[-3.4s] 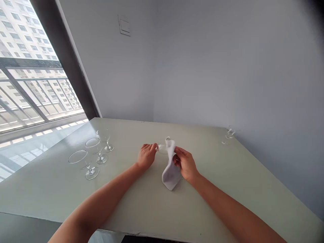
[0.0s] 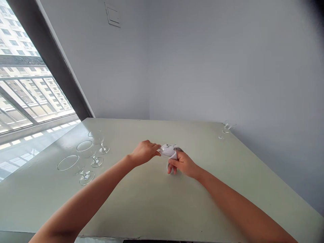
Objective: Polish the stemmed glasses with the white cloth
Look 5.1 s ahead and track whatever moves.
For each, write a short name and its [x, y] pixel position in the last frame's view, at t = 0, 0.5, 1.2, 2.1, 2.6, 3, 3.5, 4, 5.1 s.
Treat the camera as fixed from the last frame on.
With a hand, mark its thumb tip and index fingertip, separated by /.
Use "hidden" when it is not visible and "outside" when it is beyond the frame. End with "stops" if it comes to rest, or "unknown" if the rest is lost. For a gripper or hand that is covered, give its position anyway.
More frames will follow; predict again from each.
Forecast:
white cloth: [170, 153] [168, 166] [173, 156] [166, 144] [168, 145] [165, 155] [164, 160] [157, 158] [159, 173]
clear stemmed glass: [165, 149] [168, 150] [172, 153] [164, 150] [163, 151] [163, 146] [156, 149] [150, 148] [192, 134]
left hand: [160, 152]/[158, 152] [162, 153]/[159, 151] [163, 156]/[166, 149] [160, 160]/[160, 159] [162, 155]/[159, 144] [160, 154]/[162, 146] [160, 150]/[152, 137] [153, 144]/[150, 140] [168, 164]/[165, 147]
right hand: [169, 159]/[165, 158] [171, 152]/[169, 156] [172, 165]/[170, 165] [168, 155]/[162, 155] [173, 146]/[171, 146] [166, 154]/[162, 153] [167, 152]/[166, 155] [164, 161]/[158, 156] [183, 139]/[184, 137]

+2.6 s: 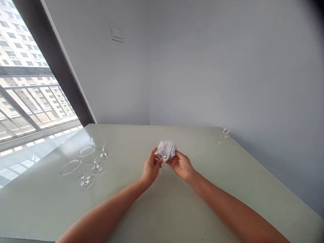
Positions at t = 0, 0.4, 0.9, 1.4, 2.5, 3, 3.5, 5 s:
white cloth: [167, 150] [164, 160] [164, 165] [157, 163] [158, 178] [157, 177] [159, 177] [166, 167]
clear stemmed glass: [162, 155] [161, 151] [156, 153] [150, 152] [187, 139] [215, 134] stops
left hand: [161, 160]/[159, 149] [160, 160]/[161, 151] [160, 154]/[152, 142] [153, 149]/[150, 146] [168, 170]/[165, 152] [168, 172]/[170, 164] [160, 157]/[162, 153] [111, 145]/[107, 143]
right hand: [172, 151]/[171, 151] [165, 158]/[161, 158] [167, 156]/[166, 160] [164, 166]/[157, 160] [182, 144]/[183, 142] [210, 134]/[211, 133] [208, 142]/[210, 139] [166, 159]/[169, 166]

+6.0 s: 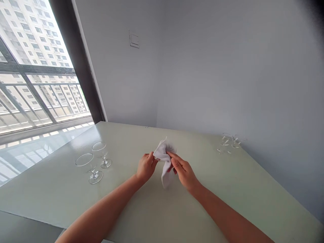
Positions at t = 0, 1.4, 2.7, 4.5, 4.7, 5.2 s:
white cloth: [165, 159] [183, 187] [183, 181] [176, 162] [174, 165] [169, 167]
clear stemmed glass: [161, 151] [183, 179] [191, 177] [178, 153] [170, 155] [164, 155]
left hand: [155, 159]/[156, 159] [176, 181]/[174, 177] [176, 175]/[177, 167] [171, 151]/[172, 148] [170, 150]/[168, 148] [160, 147]/[163, 153]
right hand: [172, 159]/[165, 155] [184, 196]/[182, 195] [189, 179]/[184, 184] [177, 159]/[174, 161] [176, 163]/[172, 166] [174, 167]/[171, 163]

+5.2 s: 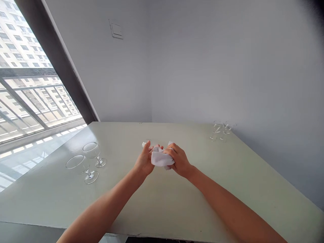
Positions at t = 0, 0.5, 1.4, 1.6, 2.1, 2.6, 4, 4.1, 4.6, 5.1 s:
white cloth: [162, 159] [145, 180] [145, 180] [145, 180] [145, 180] [138, 179] [157, 156] [158, 157] [165, 151] [168, 162]
clear stemmed glass: [151, 148] [150, 131] [204, 129] [204, 130] [201, 129] stops
clear stemmed glass: [95, 154] [95, 154] [95, 154] [95, 154] [95, 154] [93, 152] [154, 150] [156, 148] [158, 146] [158, 158]
left hand: [151, 141]/[155, 146] [154, 132]/[144, 125] [148, 165]/[146, 151] [146, 164]/[144, 152] [106, 159]/[97, 159] [105, 151]/[94, 149] [147, 151]/[152, 144] [148, 150]/[153, 144] [155, 154]/[156, 148] [157, 156]/[161, 165]
right hand: [164, 159]/[163, 155] [168, 155]/[169, 150] [199, 134]/[199, 136] [199, 137]/[203, 134] [180, 153]/[179, 151] [125, 191]/[129, 189] [155, 156]/[152, 153] [157, 151]/[155, 150] [163, 153]/[162, 153] [170, 164]/[166, 163]

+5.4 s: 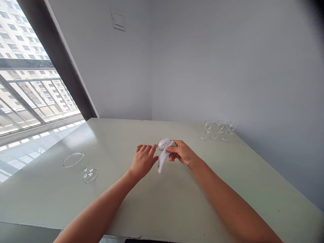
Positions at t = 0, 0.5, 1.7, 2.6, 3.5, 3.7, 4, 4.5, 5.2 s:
white cloth: [165, 152] [166, 155] [175, 159] [170, 150] [163, 166] [161, 166] [153, 158] [151, 161] [155, 171]
clear stemmed glass: [162, 146] [162, 149] [163, 162] [164, 149] [156, 149] [153, 150] [145, 147] [142, 146] [139, 141]
left hand: [158, 155]/[157, 148] [158, 155]/[159, 154] [160, 162]/[164, 172] [160, 155]/[161, 153] [158, 151]/[157, 146] [158, 152]/[154, 147] [151, 147]/[145, 143] [148, 145]/[145, 143] [146, 143]/[140, 139]
right hand: [166, 148]/[164, 149] [166, 152]/[166, 153] [183, 164]/[181, 166] [174, 135]/[167, 141] [161, 149]/[153, 156] [159, 150]/[153, 157] [155, 165]/[150, 160] [153, 166]/[146, 161] [154, 157]/[153, 159]

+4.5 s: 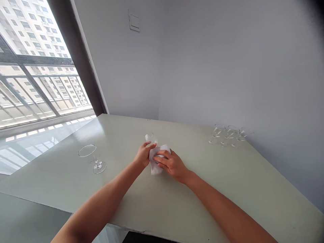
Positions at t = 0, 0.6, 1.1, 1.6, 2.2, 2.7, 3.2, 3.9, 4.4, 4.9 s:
white cloth: [158, 159] [163, 168] [167, 184] [167, 184] [167, 184] [167, 184] [168, 181] [172, 175] [176, 170] [175, 165]
clear stemmed glass: [151, 143] [149, 138] [151, 138] [195, 132] [203, 132] stops
clear stemmed glass: [92, 158] [92, 158] [92, 158] [92, 158] [92, 158] [92, 158] [92, 158] [146, 140] [170, 168] [170, 160]
left hand: [156, 143]/[153, 141] [154, 141]/[148, 137] [157, 144]/[146, 133] [168, 158]/[166, 145] [167, 158]/[168, 151] [163, 153]/[165, 147] [97, 162]/[82, 163] [143, 148]/[144, 146] [167, 177]/[168, 176] [163, 163]/[161, 165]
right hand: [160, 164]/[154, 159] [161, 155]/[160, 157] [166, 152]/[163, 147] [188, 139]/[187, 138] [198, 137]/[198, 137] [175, 165]/[172, 163] [166, 175]/[162, 172] unknown

